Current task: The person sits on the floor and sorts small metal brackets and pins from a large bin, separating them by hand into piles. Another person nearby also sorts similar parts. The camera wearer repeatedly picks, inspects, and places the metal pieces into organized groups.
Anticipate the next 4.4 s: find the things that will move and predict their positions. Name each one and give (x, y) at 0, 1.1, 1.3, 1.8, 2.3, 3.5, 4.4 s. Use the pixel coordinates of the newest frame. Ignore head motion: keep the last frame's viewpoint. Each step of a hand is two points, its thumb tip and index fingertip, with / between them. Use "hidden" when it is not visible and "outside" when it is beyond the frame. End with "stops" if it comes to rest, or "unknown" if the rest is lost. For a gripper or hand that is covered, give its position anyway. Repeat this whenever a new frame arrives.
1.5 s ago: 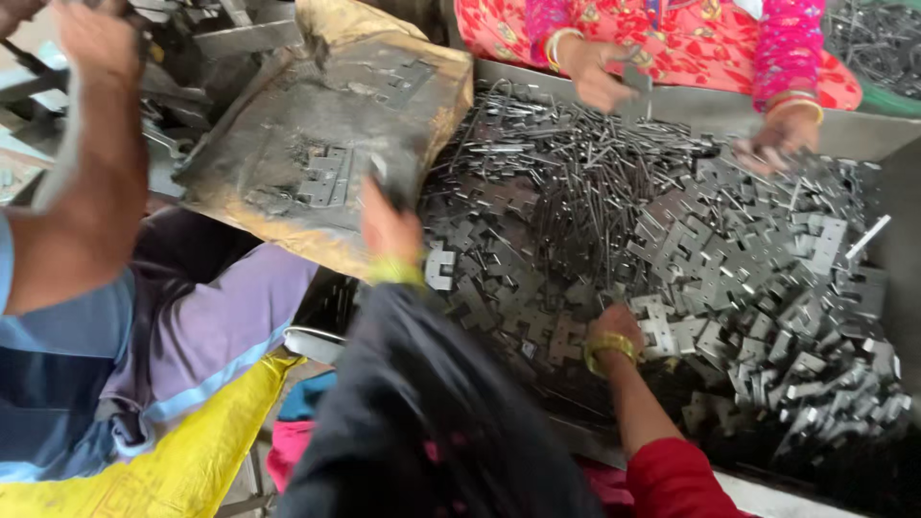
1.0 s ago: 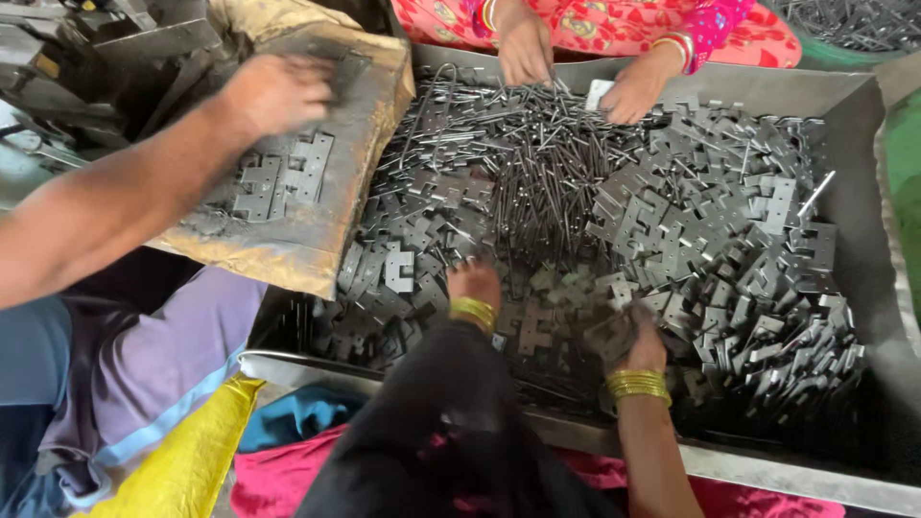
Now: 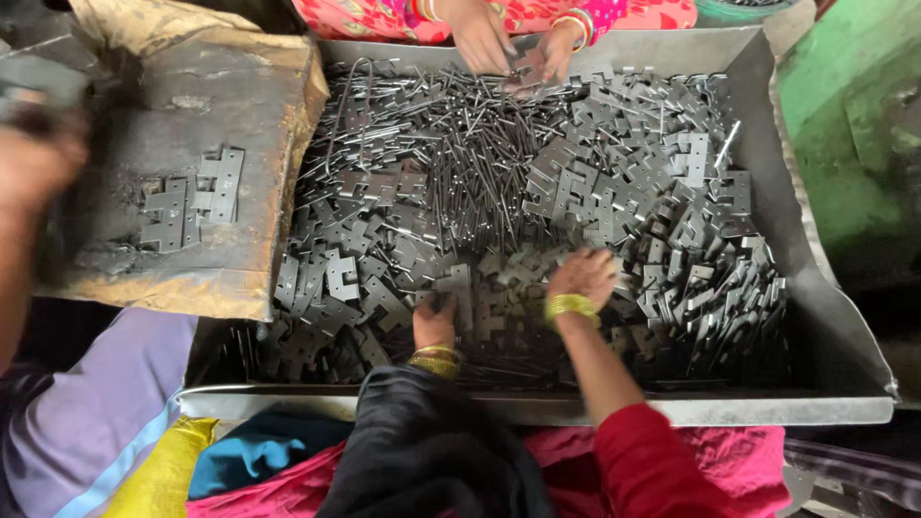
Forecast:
steel hinge: (455, 292) (359, 286) (336, 284) (206, 202) (206, 202) (206, 202) hidden
steel hinge: hidden hidden hidden (607, 282) (534, 319) (516, 324) (457, 294)
left hand: (453, 288)/(442, 280) (391, 292)/(374, 281) (379, 285)/(360, 281) (248, 198)/(204, 188) (308, 217)/(273, 204) (417, 300)/(409, 296) (460, 299)/(446, 289)
right hand: (589, 250)/(590, 252) (469, 268)/(488, 263) (480, 275)/(501, 257) (606, 264)/(600, 263) (523, 294)/(532, 297) (516, 296)/(539, 289) (587, 279)/(586, 267)

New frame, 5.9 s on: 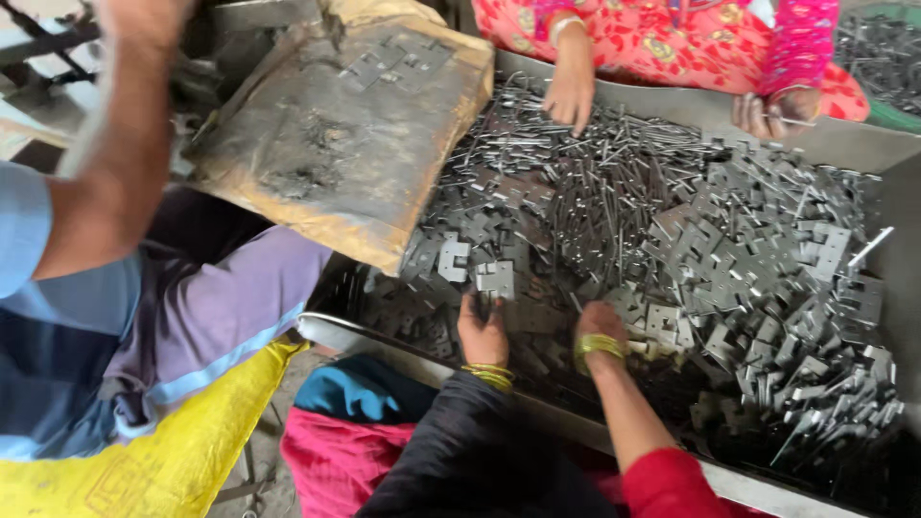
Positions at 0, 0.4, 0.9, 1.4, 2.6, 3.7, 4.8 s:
steel hinge: (494, 279) (391, 156) (365, 166) (365, 166) (365, 166) hidden hidden
steel hinge: hidden hidden (609, 347) (617, 350) (539, 300) (497, 282) (470, 259)
left hand: (498, 298)/(485, 279) (391, 145)/(372, 126) (529, 309)/(527, 296) (534, 301)/(522, 294) (524, 308)/(513, 296) (495, 297)/(478, 281) (471, 258)/(451, 244)
right hand: (590, 306)/(588, 314) (680, 303)/(686, 295) (608, 327)/(605, 326) (605, 324)/(614, 322) (679, 246)/(646, 267) (566, 254)/(567, 255) (555, 276)/(553, 266)

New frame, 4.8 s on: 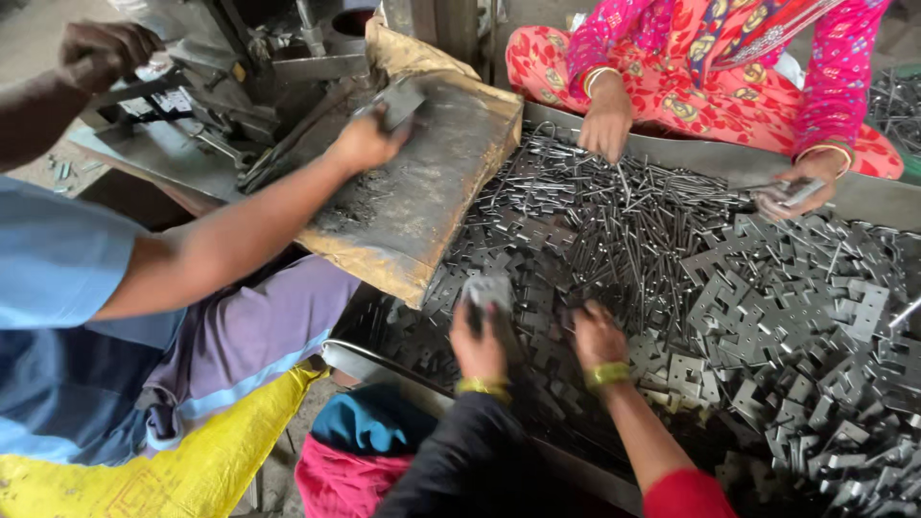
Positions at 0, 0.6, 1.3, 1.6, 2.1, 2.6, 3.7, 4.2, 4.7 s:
steel hinge: (489, 295) (420, 198) (420, 198) hidden hidden hidden hidden hidden hidden
steel hinge: hidden (633, 415) (584, 371) (572, 376) (547, 338) (451, 223) (404, 190) (404, 190) hidden
steel hinge: hidden hidden hidden hidden hidden hidden hidden (686, 365) (636, 402)
left hand: (492, 296)/(473, 281) (539, 325)/(537, 321) (572, 384)/(565, 358) (574, 378)/(566, 361) (552, 349)/(536, 331) (448, 235)/(438, 215) (584, 332)/(580, 321) (532, 329)/(525, 296) (559, 350)/(561, 332)
right hand: (575, 319)/(574, 309) (641, 387)/(641, 389) (582, 365)/(576, 366) (627, 359)/(631, 353) (699, 391)/(706, 379) (647, 380)/(649, 376) (638, 325)/(643, 321) (665, 355)/(665, 363) (626, 375)/(644, 390)

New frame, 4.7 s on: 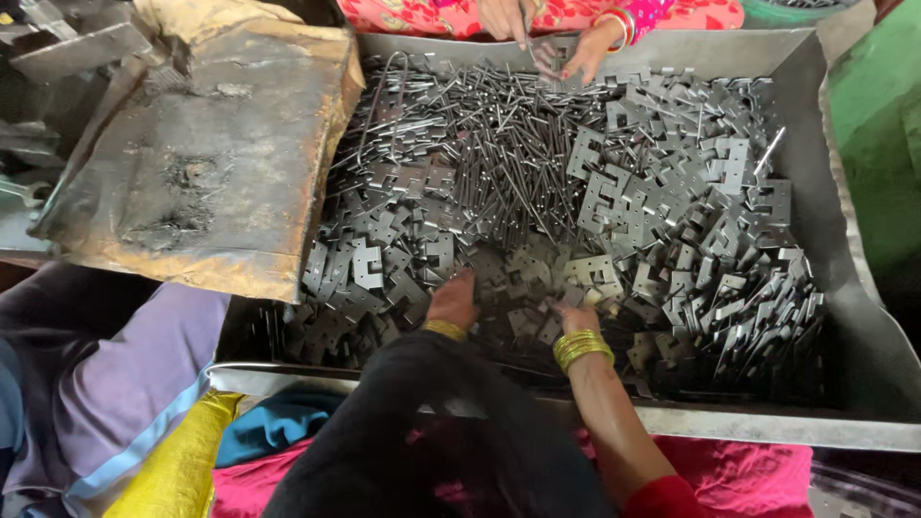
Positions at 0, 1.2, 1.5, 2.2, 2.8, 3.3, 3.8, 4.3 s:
steel hinge: (558, 314) (243, 157) stops
steel hinge: hidden hidden (598, 282) (582, 263) (552, 299) (526, 288) (460, 287) (452, 276)
left hand: (475, 289)/(472, 271) (243, 182)/(215, 165) (268, 176)/(235, 157) (467, 288)/(466, 275) (445, 285)/(436, 267) (520, 303)/(503, 285) (461, 295)/(454, 286) (456, 292)/(444, 282)
right hand: (545, 291)/(567, 299) (594, 284)/(596, 274) (613, 271)/(609, 264) (567, 263)/(591, 257) (565, 265)/(559, 267) (533, 279)/(535, 284) (650, 268)/(664, 259) (638, 232)/(641, 237)

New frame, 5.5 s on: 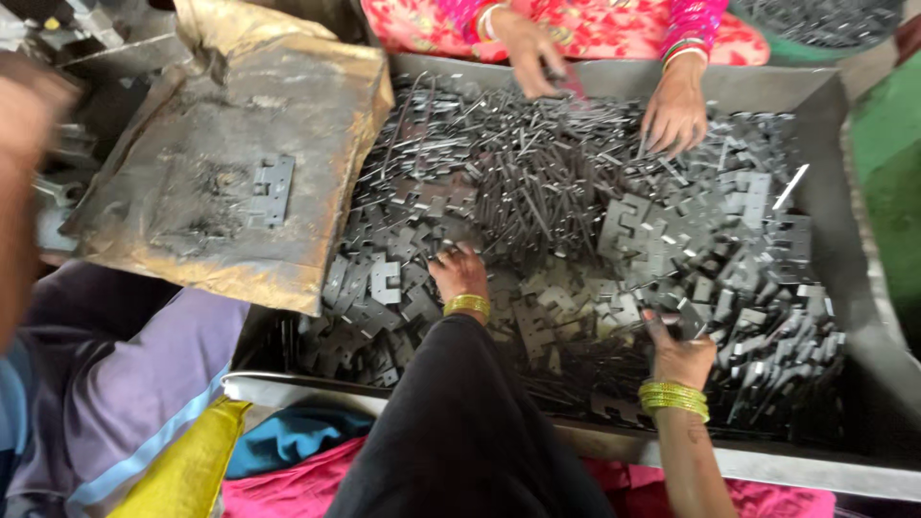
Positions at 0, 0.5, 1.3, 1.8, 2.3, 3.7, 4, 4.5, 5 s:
steel hinge: (655, 319) (549, 312) (528, 317) (484, 304) (477, 306) (242, 193) (242, 193) (242, 193) hidden
steel hinge: hidden hidden hidden hidden hidden (606, 314) (594, 330) (537, 314) (501, 312)
left hand: (468, 261)/(462, 244) (452, 320)/(453, 310) (522, 334)/(493, 307) (482, 324)/(466, 307) (486, 319)/(468, 302) (472, 287)/(473, 247) (461, 280)/(447, 249) (533, 319)/(511, 300) (504, 318)/(489, 301)
right hand: (650, 317)/(662, 315) (528, 307)/(533, 302) (529, 311)/(530, 309) (630, 246)/(692, 228) (664, 250)/(685, 240) (617, 289)/(622, 282) (586, 328)/(588, 323) (556, 303)/(548, 314) (601, 241)/(621, 228)

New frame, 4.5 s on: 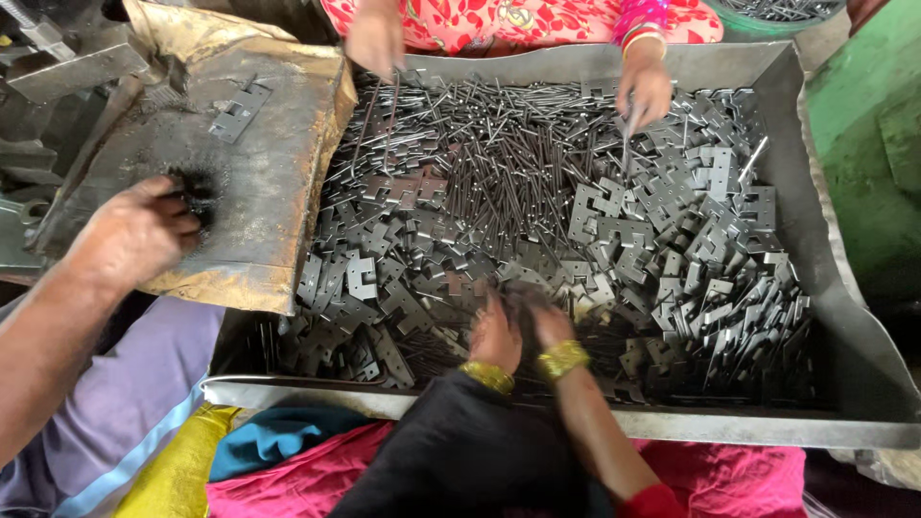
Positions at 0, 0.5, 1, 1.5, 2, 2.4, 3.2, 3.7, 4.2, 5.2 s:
steel hinge: (515, 299) (479, 299) (212, 178) (201, 211) stops
steel hinge: hidden hidden hidden (560, 281) (469, 281) (535, 305) (533, 314) (522, 302) (465, 295) (444, 313)
left hand: (513, 305)/(491, 288) (484, 306)/(469, 291) (225, 188)/(200, 185) (412, 276)/(411, 265) (387, 297)/(387, 287) (412, 301)/(412, 294) (469, 318)/(467, 307) (468, 298)/(465, 284) (458, 319)/(437, 281) (451, 322)/(438, 301)
right hand: (535, 288)/(529, 300) (575, 224)/(594, 211) (558, 290)/(564, 288) (550, 271)/(550, 266) (470, 288)/(474, 287) (521, 301)/(534, 301) (519, 308)/(527, 307) (505, 300)/(513, 292) (469, 303)/(462, 292) (490, 328)/(506, 311)

